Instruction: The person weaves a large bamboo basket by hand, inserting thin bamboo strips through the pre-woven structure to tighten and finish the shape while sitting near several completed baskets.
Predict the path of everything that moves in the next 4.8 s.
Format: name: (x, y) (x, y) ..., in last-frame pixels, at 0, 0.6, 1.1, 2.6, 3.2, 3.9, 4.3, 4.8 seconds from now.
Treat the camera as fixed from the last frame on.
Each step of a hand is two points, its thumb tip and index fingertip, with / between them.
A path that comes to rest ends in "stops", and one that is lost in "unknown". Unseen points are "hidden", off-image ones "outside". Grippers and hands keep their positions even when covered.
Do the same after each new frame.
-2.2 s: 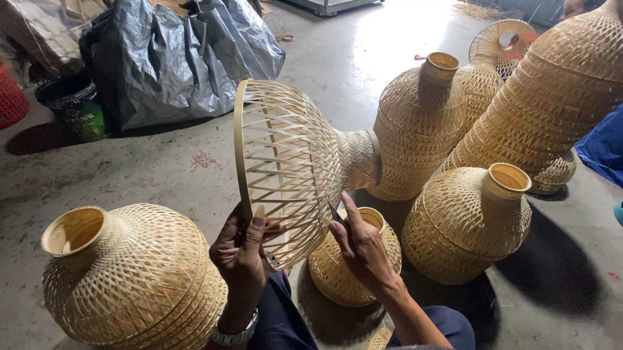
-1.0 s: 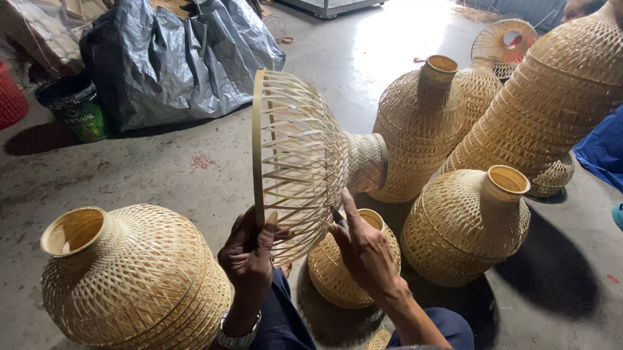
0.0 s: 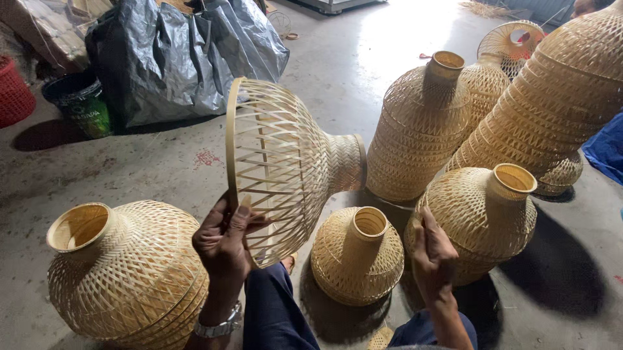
open-weave bamboo basket: (290, 168) (305, 159) (308, 151) (301, 146) (301, 161) stops
knife with wooden handle: (426, 243) (354, 234) (342, 226) (339, 221) (346, 231) (335, 216) (335, 213) (346, 227)
left hand: (244, 207)/(242, 191) (231, 209)/(234, 191) (245, 217)/(235, 193) (250, 220)/(242, 200) (238, 217)/(238, 198) (230, 212)/(232, 196) stops
right hand: (417, 226)/(425, 208) (345, 242)/(363, 202) (333, 231)/(355, 191) (330, 225)/(348, 188) (330, 220)/(336, 192) (329, 225)/(341, 186) (327, 223)/(342, 184) (329, 219)/(333, 189)

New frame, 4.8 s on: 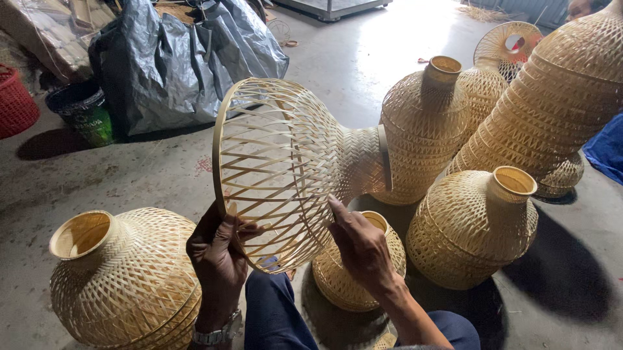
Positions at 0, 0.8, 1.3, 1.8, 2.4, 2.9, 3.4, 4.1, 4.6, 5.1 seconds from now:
open-weave bamboo basket: (296, 172) (306, 183) (312, 192) (301, 189) (322, 191) (331, 190) (332, 197) stops
knife with wooden handle: (343, 233) (342, 232) (356, 245) (398, 223) (405, 215) (413, 230) (413, 237) (416, 237) stops
left hand: (228, 219)/(230, 200) (230, 213)/(234, 195) (235, 215)/(241, 196) (226, 216)/(231, 198) (258, 216)/(259, 200) (261, 208)/(268, 198) (273, 205)/(276, 196) (270, 204)/(277, 194) (276, 208)/(280, 198) (285, 218)/(282, 198)
right hand: (327, 226)/(329, 196) (320, 236)/(323, 222) (334, 246)/(334, 228) (380, 217)/(385, 204) (384, 208)/(384, 202) (395, 223)/(396, 217) (393, 230)/(396, 219) (397, 231)/(399, 221) stops

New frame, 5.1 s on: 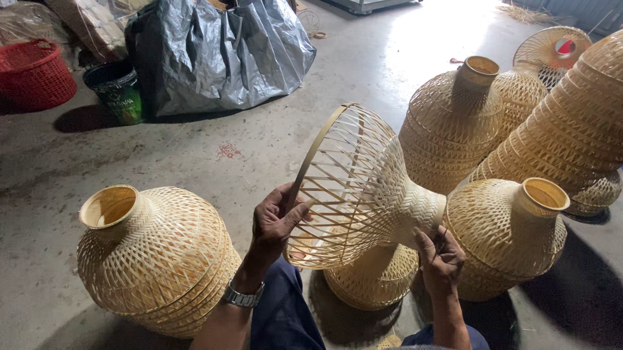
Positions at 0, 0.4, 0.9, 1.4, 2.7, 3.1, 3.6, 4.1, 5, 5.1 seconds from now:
knife with wooden handle: (438, 243) (440, 244) (441, 245) (445, 245) hidden (433, 272) (430, 269) (413, 293) (420, 304) (426, 294)
left hand: (307, 206)/(305, 186) (306, 207)/(305, 188) (301, 203)/(305, 189) (301, 217)/(301, 199) (302, 192)/(303, 177) (307, 198)/(304, 182) (307, 204)/(304, 186) (316, 208)/(312, 192) (303, 202)/(302, 191) (306, 204)/(305, 193)
right hand: (419, 233)/(422, 223) (421, 234)/(425, 223) (421, 234)/(426, 224) (424, 235)/(426, 227) (438, 238)/(440, 219) (365, 229)/(374, 194) (353, 222)/(357, 186) (338, 222)/(339, 196) (357, 267)/(359, 226) (358, 245)/(367, 206)

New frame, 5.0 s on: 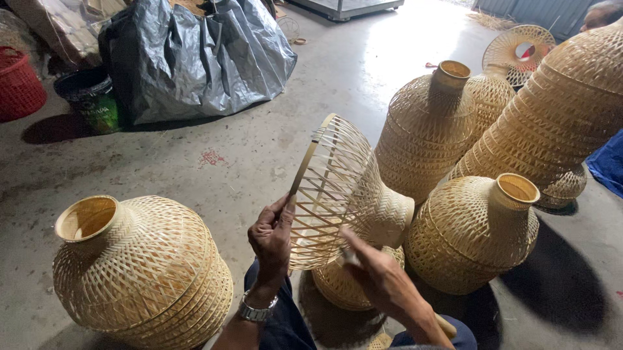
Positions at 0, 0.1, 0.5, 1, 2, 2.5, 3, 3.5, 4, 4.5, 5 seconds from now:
open-weave bamboo basket: (344, 192) (343, 192) (343, 192) (344, 191) (336, 192) (336, 192) (350, 205) (349, 202) (331, 190) (346, 196) (355, 199)
knife with wooden handle: (409, 299) (414, 289) (418, 279) (405, 277) (407, 277) (405, 277) (398, 292) (390, 310) (385, 285) (381, 264) (359, 240)
left hand: (291, 205)/(290, 195) (294, 207)/(293, 196) (300, 213)/(296, 199) (301, 213)/(300, 200) (298, 212)/(296, 199) (299, 212)/(296, 200) (302, 214)/(303, 201) (294, 207)/(298, 199) (267, 203)/(268, 194) (279, 209)/(280, 201) (286, 214)/(291, 207)
right hand: (346, 268)/(347, 227) (347, 246)/(354, 207) (335, 232)/(336, 196) (329, 223)/(326, 198) (324, 235)/(332, 192) (322, 234)/(323, 197) (314, 238)/(310, 210) (305, 309)/(284, 288) (395, 284)/(392, 280) (358, 261)/(366, 237) (338, 241)/(347, 223)

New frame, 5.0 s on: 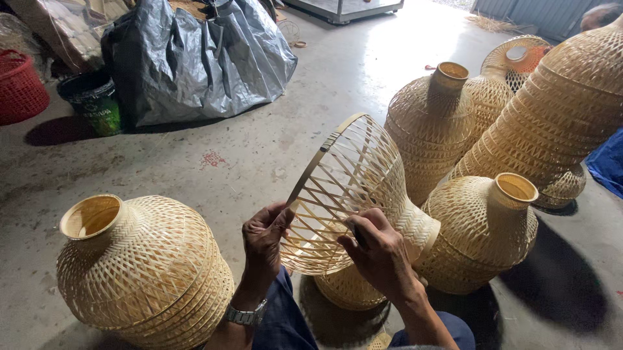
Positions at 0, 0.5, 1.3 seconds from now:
knife with wooden handle: (360, 237) (362, 239) (436, 247)
left hand: (287, 213)/(292, 206) (295, 212)/(297, 211) (269, 209)/(269, 204)
right hand: (339, 238)/(347, 221) (341, 241)/(350, 224) (419, 235)/(438, 224)

